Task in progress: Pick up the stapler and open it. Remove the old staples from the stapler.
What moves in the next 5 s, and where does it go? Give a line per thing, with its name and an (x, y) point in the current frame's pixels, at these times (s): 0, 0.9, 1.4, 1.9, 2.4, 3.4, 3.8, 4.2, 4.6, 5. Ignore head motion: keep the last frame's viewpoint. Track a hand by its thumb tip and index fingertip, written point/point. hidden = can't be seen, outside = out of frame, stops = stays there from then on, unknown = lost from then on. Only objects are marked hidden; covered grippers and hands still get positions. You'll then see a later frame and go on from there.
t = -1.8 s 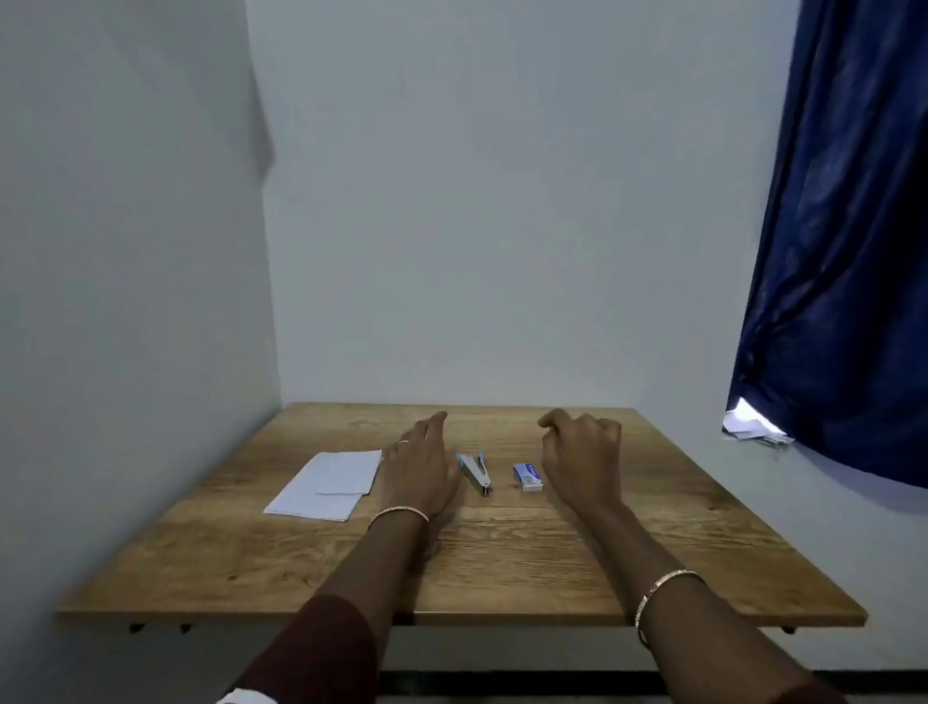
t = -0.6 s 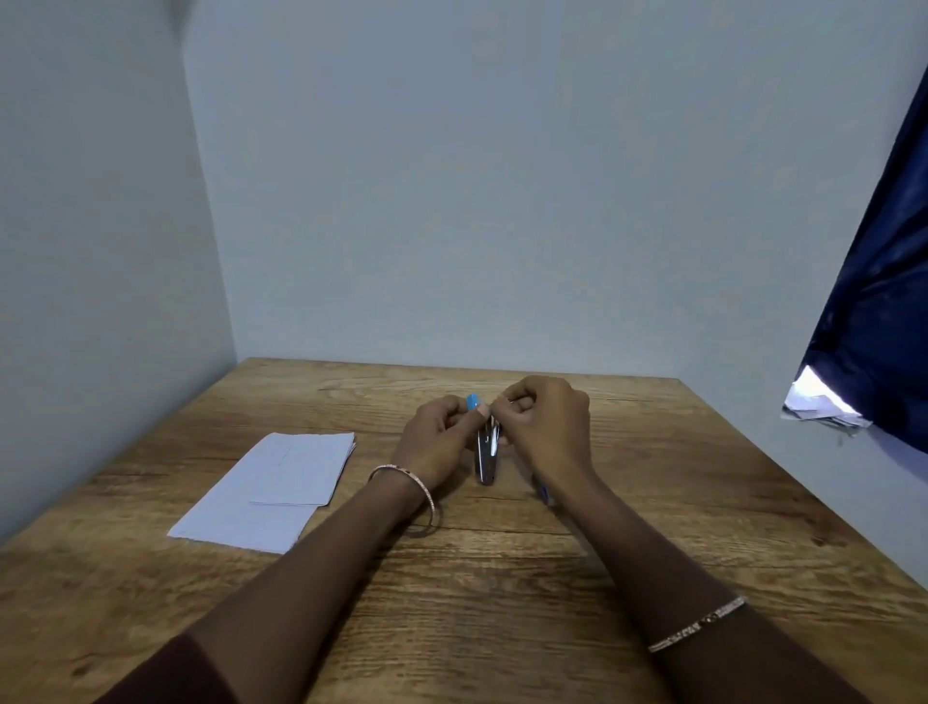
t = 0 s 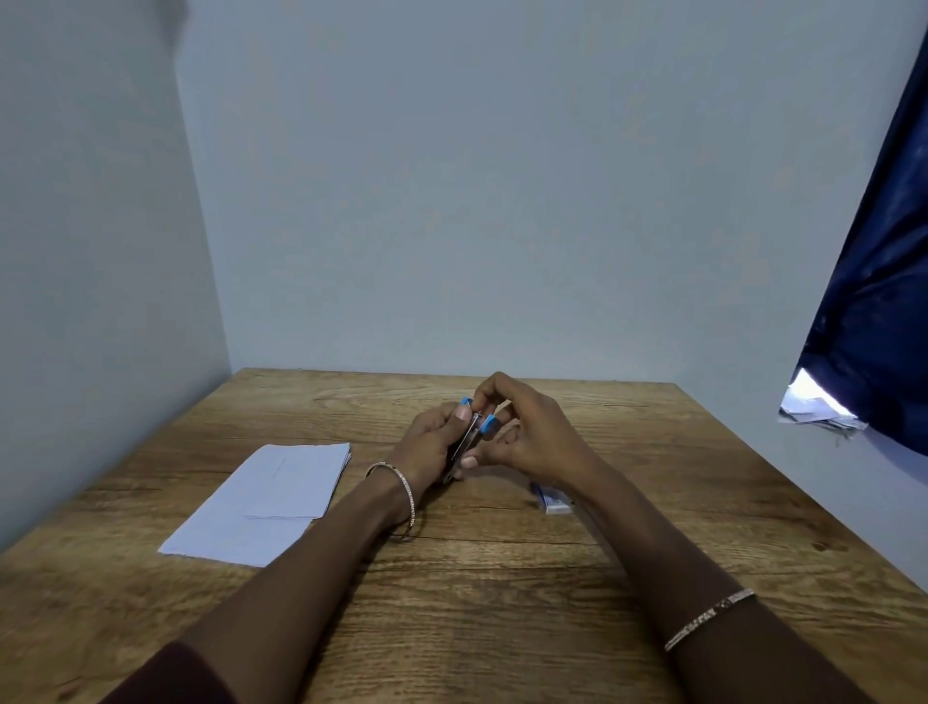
silver stapler with blue tips: (467, 440) (436, 449) (458, 408) (474, 447) (457, 459) (454, 463) (452, 461) (456, 458) (454, 446) (456, 439)
left hand: (469, 406)/(482, 434) (422, 382)/(446, 395) (389, 355)/(437, 369) (469, 390)/(510, 426) (459, 406)/(480, 435) (455, 417)/(483, 435) (449, 411)/(474, 434) (454, 400)/(483, 427) (466, 381)/(481, 418) (461, 377)/(473, 412)
right hand: (461, 464)/(475, 411) (461, 463)/(495, 433) (506, 393)/(516, 384) (503, 393)/(492, 368) (475, 406)/(474, 401) (455, 431)/(467, 405) (463, 448)/(456, 429) (469, 420)/(478, 408) (468, 410)/(491, 403) (468, 399)/(484, 383)

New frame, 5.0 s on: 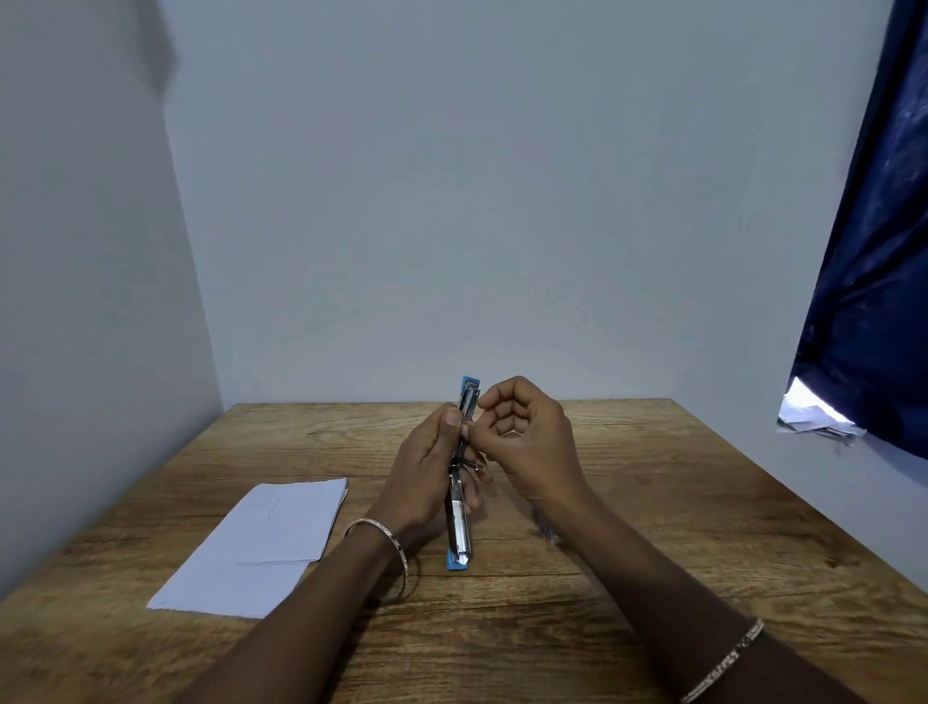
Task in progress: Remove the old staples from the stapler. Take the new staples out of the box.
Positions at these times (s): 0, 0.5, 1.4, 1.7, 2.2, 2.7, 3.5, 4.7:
silver stapler with blue tips: (455, 470) (455, 476) (452, 479) (460, 487) (454, 483) (453, 492) (449, 513) (444, 533)
short strip of old staples: hidden hidden hidden (472, 448) (474, 446) (529, 472) (516, 480) (516, 480)
left hand: (457, 405)/(471, 441) (454, 409)/(471, 435) (456, 413)/(482, 433) (465, 422)/(490, 444) (448, 418)/(478, 449) (456, 418)/(474, 452) (469, 452)/(463, 464) (434, 413)/(432, 428)
right hand: (465, 428)/(481, 410) (462, 428)/(469, 415) (459, 452)/(466, 435) (472, 458)/(477, 448) (473, 450)/(485, 447) (547, 462)/(544, 472) (560, 474)/(544, 487) (536, 498)/(554, 490)

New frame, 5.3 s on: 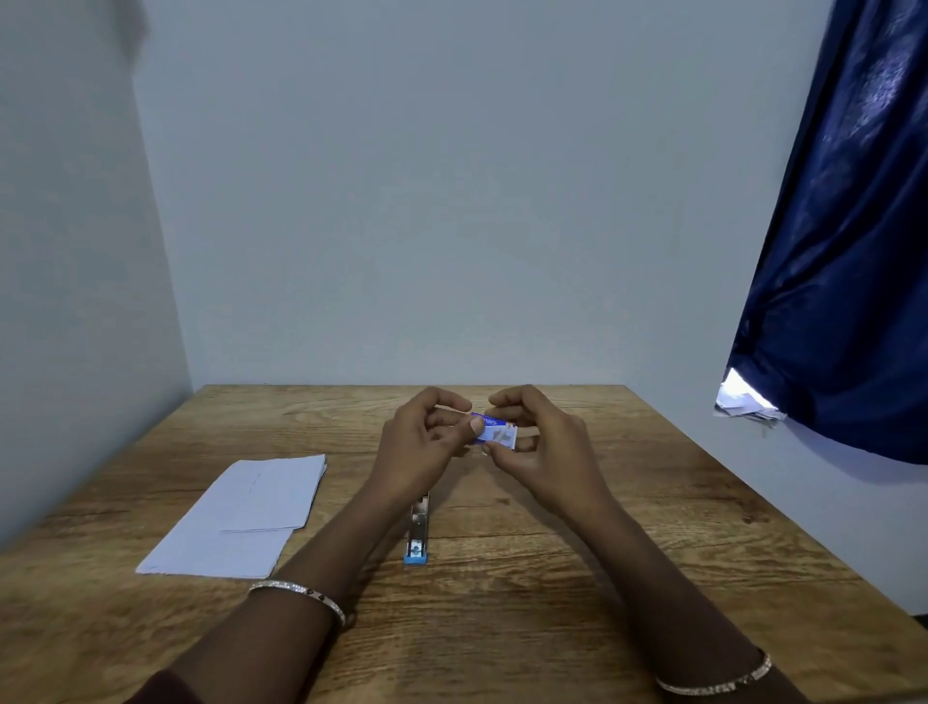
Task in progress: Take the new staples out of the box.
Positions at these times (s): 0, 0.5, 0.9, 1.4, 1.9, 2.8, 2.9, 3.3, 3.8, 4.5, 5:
small blue and white staple box: (494, 431) (489, 417) (474, 410) (462, 408) (460, 415) (458, 420) (457, 420) (460, 423) stops
left hand: (478, 422)/(466, 412) (473, 411)/(464, 423) (457, 403)/(464, 416) (440, 398)/(453, 409) (445, 396)/(450, 411) (446, 403)/(452, 415) (444, 401)/(451, 415) (447, 406)/(452, 420) stops
right hand: (487, 446)/(495, 407) (489, 435)/(504, 399) (490, 431)/(503, 407) (487, 420)/(500, 396) (486, 433)/(481, 425) (483, 431)/(484, 430) (484, 433)/(483, 429) (485, 441)/(484, 440) (490, 424)/(490, 427) (487, 426)/(489, 429) (483, 437)/(477, 431)

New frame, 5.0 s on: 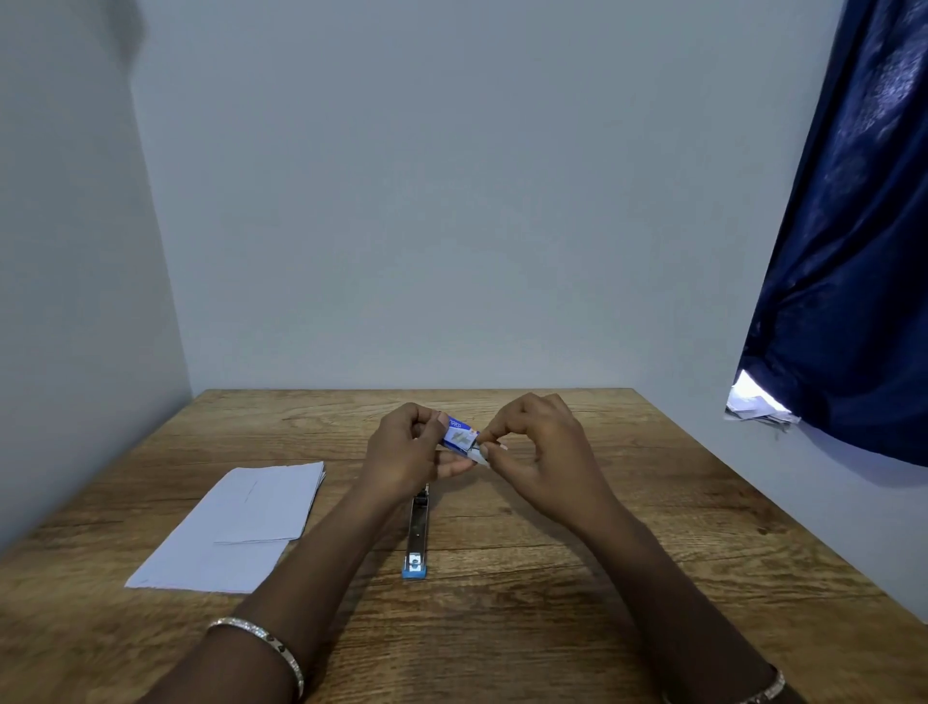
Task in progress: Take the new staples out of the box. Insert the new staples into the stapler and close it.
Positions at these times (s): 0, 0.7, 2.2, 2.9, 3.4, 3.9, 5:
silver stapler with blue tips: (419, 511) (419, 511) (419, 511) (419, 511) (419, 511) (421, 506) (442, 464)
small blue and white staple box: (460, 437) (462, 437) (472, 418) (537, 464) (531, 483) stops
strip of new staples: (480, 444) (486, 436) (507, 418) (529, 429) (543, 436) (428, 449) (492, 389)
left hand: (443, 417)/(450, 430) (442, 417)/(448, 430) (467, 416)/(463, 405) (426, 393)/(430, 402) (414, 451)/(407, 471) (418, 462)/(410, 470) (434, 401)/(469, 425)
right hand: (486, 445)/(479, 439) (489, 432)/(490, 436) (509, 412)/(505, 407) (528, 482)/(540, 451) (504, 443)/(532, 431) (427, 477)/(417, 440) (492, 395)/(493, 383)

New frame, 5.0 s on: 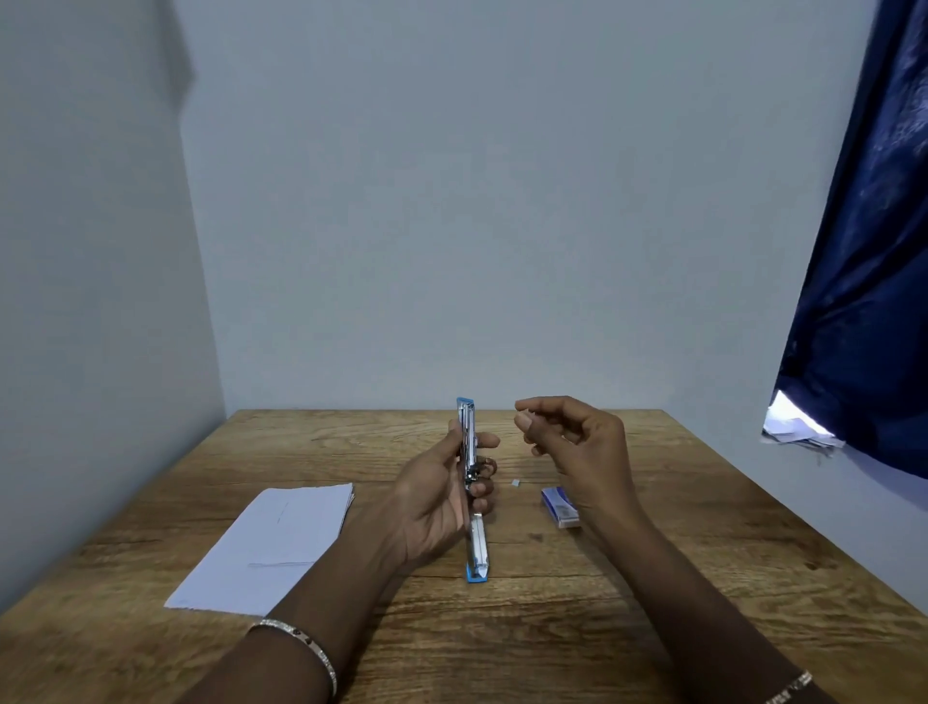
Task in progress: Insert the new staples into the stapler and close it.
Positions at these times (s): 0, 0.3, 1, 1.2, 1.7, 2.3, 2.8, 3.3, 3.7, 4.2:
silver stapler with blue tips: (473, 489) (483, 492) (492, 502) (500, 501) (506, 502) (509, 513) (519, 523) (516, 533) (524, 531) (512, 520)
strip of new staples: (521, 412) (503, 426) (498, 443) (498, 443) (496, 451) (502, 468) (511, 469) (511, 470) hidden hidden
left hand: (461, 423)/(498, 448) (470, 430)/(512, 447) (482, 439)/(513, 446) (485, 438)/(519, 440) (491, 439)/(512, 443) (497, 452)/(516, 453) (507, 465)/(543, 463) (506, 474)/(536, 474) (504, 479)/(548, 496) (491, 483)/(529, 482)
right hand: (520, 419)/(521, 407) (501, 434)/(507, 419) (503, 451)/(500, 439) (501, 449)/(501, 440) (498, 457)/(502, 445) (509, 481)/(507, 465) (513, 474)/(517, 469) (516, 459)/(522, 466) (524, 450)/(522, 461) (495, 482)/(491, 465)

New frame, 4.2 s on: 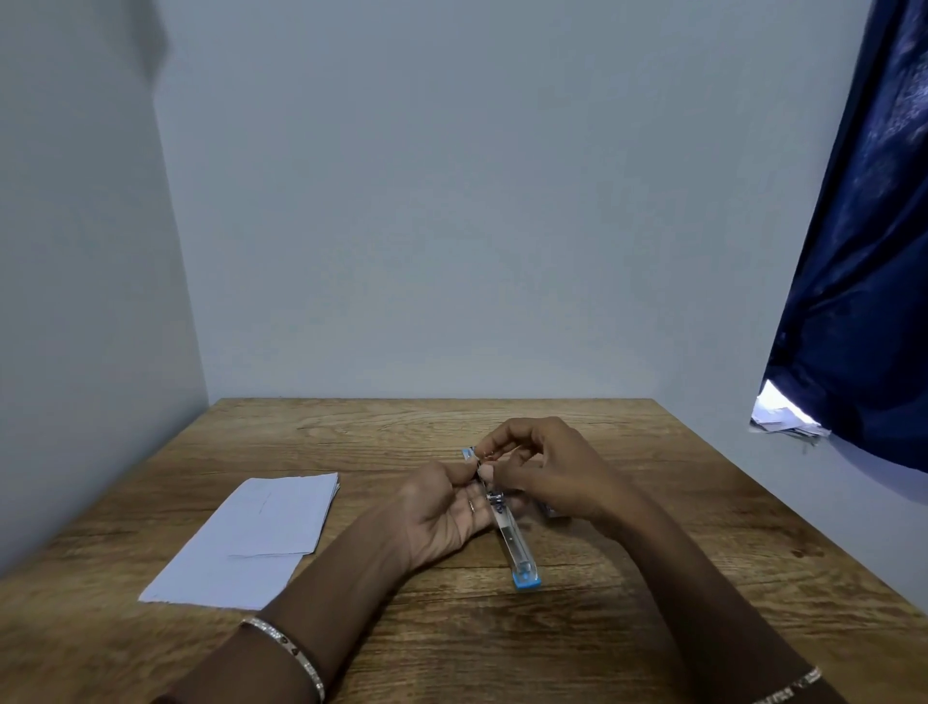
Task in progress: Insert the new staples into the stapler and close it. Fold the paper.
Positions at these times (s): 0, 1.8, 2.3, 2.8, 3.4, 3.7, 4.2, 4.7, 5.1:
silver stapler with blue tips: (499, 509) (481, 435) (479, 436) (491, 451) (477, 506) (474, 513) stops
small white paper sheet: (283, 514) (283, 514) (283, 514) (283, 514) (283, 514) (283, 514) (279, 515) (336, 482) (412, 446)
left hand: (479, 472)/(517, 471) (472, 413)/(501, 418) unknown
right hand: (483, 471)/(479, 454) (476, 451)/(485, 410) (486, 450)/(476, 422) (477, 463)/(483, 445) (460, 515)/(488, 519) (431, 498)/(441, 488) (343, 527)/(353, 499) (350, 473)/(375, 453) (431, 428)/(459, 397)

